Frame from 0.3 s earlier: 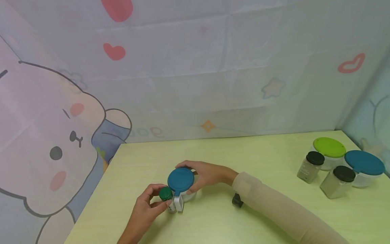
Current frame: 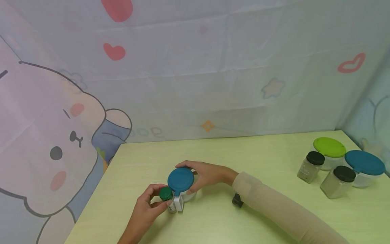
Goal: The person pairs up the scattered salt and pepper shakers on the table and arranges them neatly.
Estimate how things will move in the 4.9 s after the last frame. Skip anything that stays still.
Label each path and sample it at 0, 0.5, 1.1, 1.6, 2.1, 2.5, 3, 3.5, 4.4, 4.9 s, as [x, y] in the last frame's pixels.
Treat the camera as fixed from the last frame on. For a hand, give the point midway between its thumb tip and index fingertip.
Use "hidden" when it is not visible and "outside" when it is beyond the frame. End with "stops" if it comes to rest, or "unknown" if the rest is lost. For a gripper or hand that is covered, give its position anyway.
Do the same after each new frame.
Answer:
left hand: [171, 189] [171, 188] [170, 185] [170, 184] [168, 181] [169, 177] [173, 171] [183, 166] [193, 164] [199, 164]
right hand: [181, 176] [180, 175] [180, 176] [181, 175] [185, 171] [188, 169] [193, 167] [200, 164] [221, 161] [230, 159]

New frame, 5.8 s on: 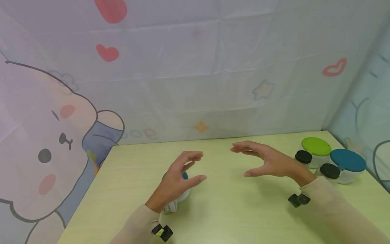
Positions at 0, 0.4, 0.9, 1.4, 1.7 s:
left hand: [202, 162] [206, 162] [212, 163] [216, 164] [219, 164]
right hand: [235, 157] [240, 157] [250, 158] [256, 158] [261, 158]

